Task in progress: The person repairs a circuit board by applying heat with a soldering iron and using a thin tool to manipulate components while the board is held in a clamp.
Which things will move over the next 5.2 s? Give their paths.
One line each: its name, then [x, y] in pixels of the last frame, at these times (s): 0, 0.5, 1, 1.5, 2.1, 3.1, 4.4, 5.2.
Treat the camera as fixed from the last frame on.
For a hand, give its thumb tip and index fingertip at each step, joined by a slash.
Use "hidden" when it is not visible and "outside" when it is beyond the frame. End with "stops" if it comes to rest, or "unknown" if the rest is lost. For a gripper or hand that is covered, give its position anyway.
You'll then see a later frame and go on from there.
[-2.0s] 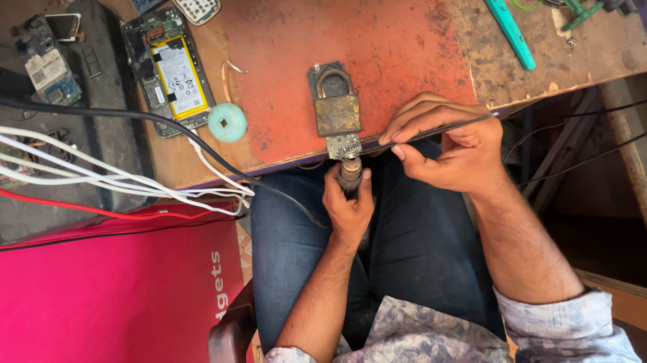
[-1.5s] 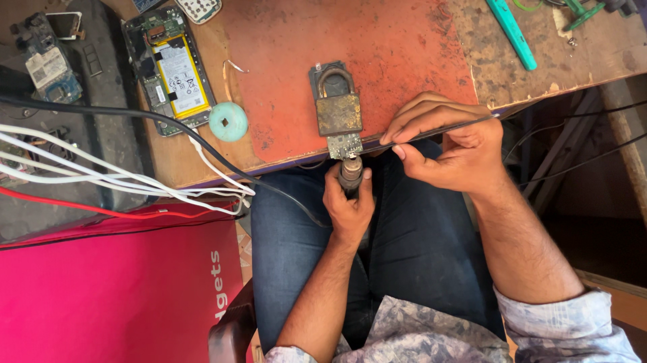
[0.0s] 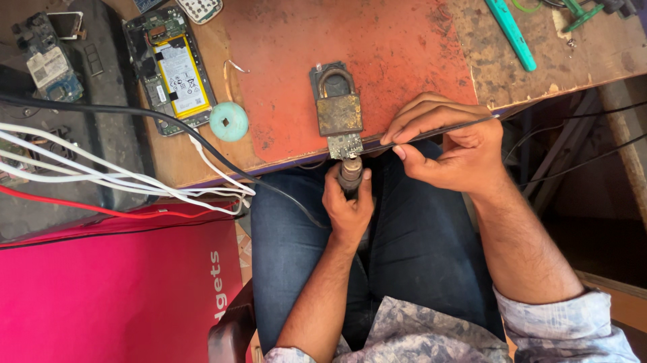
hot air soldering gun: [351, 174] [352, 174] [353, 174] [351, 173] [351, 172] [242, 211] [256, 233] [258, 234]
long thin metal tweezers: [433, 133] [432, 133] [431, 133] [431, 133] [431, 132] [464, 128] [450, 136] [452, 136]
left hand: [368, 172]/[347, 162] [368, 173]/[347, 162] [370, 172]/[349, 162] [368, 171]/[347, 160] [368, 170]/[346, 160] [274, 206]/[255, 193] [279, 223]/[258, 211] [281, 224]/[260, 211]
right hand: [393, 149]/[399, 134] [392, 149]/[398, 135] [392, 149]/[398, 135] [393, 149]/[399, 135] [391, 147]/[397, 134] [410, 146]/[417, 138] stops

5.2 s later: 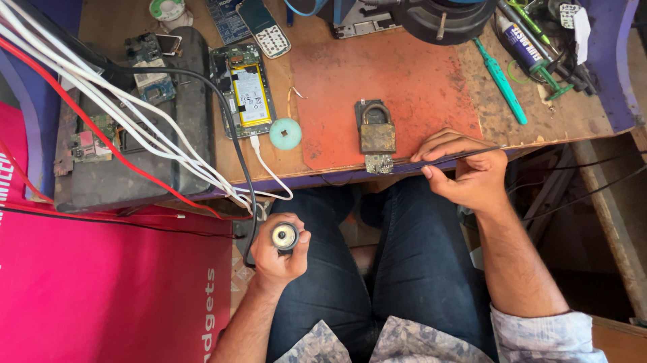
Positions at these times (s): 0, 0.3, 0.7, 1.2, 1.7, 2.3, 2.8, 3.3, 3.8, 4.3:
hot air soldering gun: [284, 237] [308, 233] [364, 211] [373, 200] [378, 196] [380, 193] stops
left hand: [305, 230]/[289, 217] [323, 229]/[307, 216] [380, 213]/[367, 204] [384, 203]/[370, 192] [386, 202]/[367, 188] stops

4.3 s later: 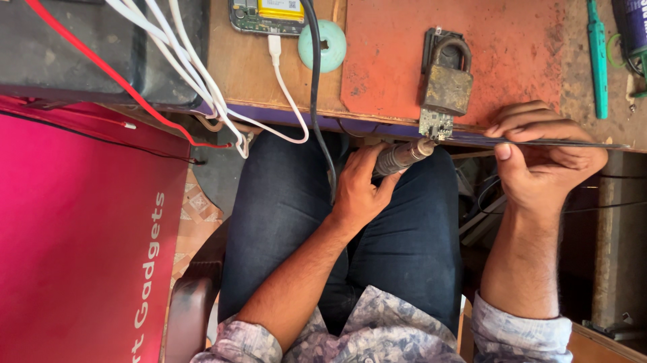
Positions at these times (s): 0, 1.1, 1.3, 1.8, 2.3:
hot air soldering gun: [401, 157] [398, 155] [402, 157] [392, 164] [339, 181]
left hand: [401, 168]/[388, 143] [403, 167]/[387, 142] [404, 169]/[389, 143] [402, 175]/[386, 152] [366, 211]/[356, 161]

